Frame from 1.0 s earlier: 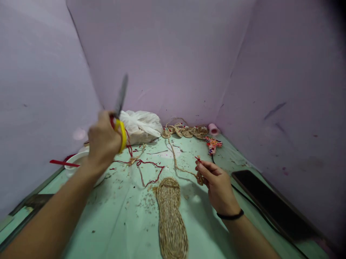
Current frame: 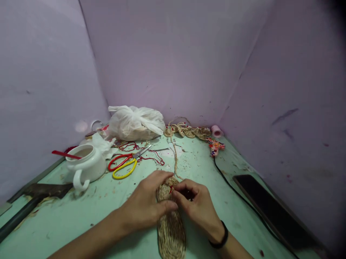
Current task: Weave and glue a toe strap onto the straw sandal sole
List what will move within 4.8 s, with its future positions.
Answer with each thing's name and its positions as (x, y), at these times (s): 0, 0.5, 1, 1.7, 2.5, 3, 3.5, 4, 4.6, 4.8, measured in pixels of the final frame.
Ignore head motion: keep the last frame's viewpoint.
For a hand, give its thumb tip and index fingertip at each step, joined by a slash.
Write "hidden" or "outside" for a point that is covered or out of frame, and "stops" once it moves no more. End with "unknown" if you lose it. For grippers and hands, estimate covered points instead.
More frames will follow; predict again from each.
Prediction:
long twisted straw rope: (175, 183) (173, 190) (172, 184) (157, 152) (153, 170) (145, 176) (147, 185) (152, 179) (157, 178) (161, 180)
left hand: (173, 199)/(174, 175) (162, 196)/(172, 197) (157, 182)/(160, 190) (123, 151)/(113, 161) (129, 166)/(135, 170) (137, 177)/(145, 165) (145, 179)/(141, 186) (142, 172)/(139, 178) (140, 166)/(135, 173) (143, 169)/(140, 176)
right hand: (173, 191)/(173, 193) (174, 197)/(170, 198) (182, 188)/(176, 189) (181, 151)/(179, 155) (173, 181)/(172, 169) (144, 180)/(148, 191) (148, 187)/(151, 201) (155, 187)/(158, 198) (167, 184)/(173, 193) (170, 182)/(172, 189)

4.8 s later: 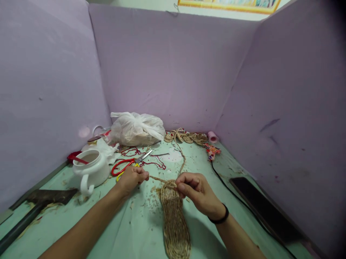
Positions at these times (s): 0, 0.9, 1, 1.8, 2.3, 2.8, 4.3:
long twisted straw rope: (167, 182) (168, 189) (170, 196) (174, 188) (171, 189) (172, 188) (168, 189)
left hand: (149, 172)/(145, 180) (164, 193)/(162, 199) (168, 199)/(164, 208) (160, 183)/(156, 189) (162, 188)/(162, 195) (162, 188)/(159, 196) (127, 173)/(131, 167)
right hand: (177, 183)/(178, 190) (170, 190)/(172, 199) (170, 193)/(172, 202) (183, 191)/(183, 199) (176, 191)/(173, 195) (179, 187)/(180, 194) (173, 191)/(171, 190)

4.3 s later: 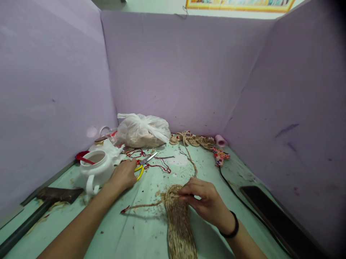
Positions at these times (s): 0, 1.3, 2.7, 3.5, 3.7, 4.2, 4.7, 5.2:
red and yellow handled scissors: (141, 164) (161, 193) (164, 194) (158, 190) (159, 192) (160, 192) (161, 192) (145, 175)
long twisted straw rope: (174, 196) (198, 170) (199, 172) (199, 171) (197, 172) stops
left hand: (132, 175)/(136, 169) (147, 201)/(159, 185) (150, 203)/(165, 191) (147, 198)/(161, 180) (147, 199)/(160, 181) (147, 200)/(161, 181) (150, 201)/(163, 186) (141, 181)/(145, 172)
right hand: (179, 198)/(178, 197) (205, 173)/(204, 176) (206, 175)/(203, 177) (205, 174)/(204, 176) stops

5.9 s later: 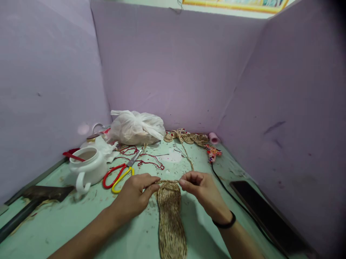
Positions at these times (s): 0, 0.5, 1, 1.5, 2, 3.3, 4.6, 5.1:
long twisted straw rope: (171, 181) (168, 196) (170, 185) (172, 177) (180, 188) (170, 190) (169, 190) (166, 193)
left hand: (160, 186)/(163, 186) (162, 194)/(160, 204) (164, 183)/(162, 195) (155, 179)/(154, 185) (159, 191)/(156, 199) (163, 184)/(156, 199) (154, 183)/(153, 186) (163, 187)/(160, 194)
right hand: (178, 181)/(181, 186) (173, 194)/(175, 206) (174, 186)/(178, 195) (184, 178)/(186, 188) (193, 180)/(198, 195) (178, 190)/(177, 193) (174, 192)/(179, 199) (169, 193)/(169, 208)

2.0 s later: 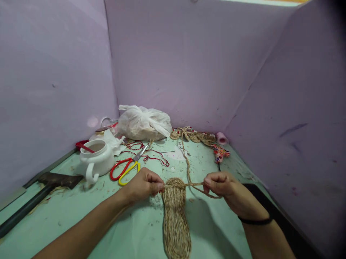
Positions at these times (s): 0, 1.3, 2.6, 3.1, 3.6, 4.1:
long twisted straw rope: (187, 185) (176, 186) (176, 186) (173, 189) (169, 184) (170, 185)
left hand: (166, 187)/(163, 194) (170, 180)/(162, 194) (163, 178)/(160, 181) (171, 183)/(167, 190) (160, 172)/(157, 176) (162, 175)/(159, 180)
right hand: (202, 179)/(205, 194) (185, 188)/(183, 190) (181, 189)/(186, 196) (177, 189)/(175, 204) (175, 191)/(172, 200) (175, 189)/(169, 197)

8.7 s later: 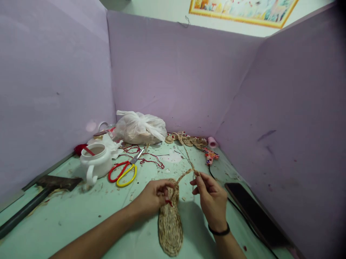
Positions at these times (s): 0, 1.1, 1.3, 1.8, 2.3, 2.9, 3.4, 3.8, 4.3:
long twisted straw rope: (187, 173) (187, 168) (190, 172) (193, 175) (196, 179) (205, 185) (203, 186) (204, 186) (201, 179)
left hand: (169, 203)/(175, 190) (156, 193)/(157, 198) (157, 195)/(158, 198) (158, 196)/(158, 199) (161, 193)/(163, 193) (164, 194)/(164, 194) (161, 195)/(164, 192) (159, 192)/(162, 195) (158, 192)/(162, 195)
right hand: (197, 177)/(195, 174) (171, 186)/(170, 190) (169, 188)/(169, 195) (168, 190)/(168, 196) (169, 189)/(165, 190) (169, 191)/(167, 194) (169, 193)/(163, 191) (170, 192)/(165, 191) (181, 200)/(185, 190)

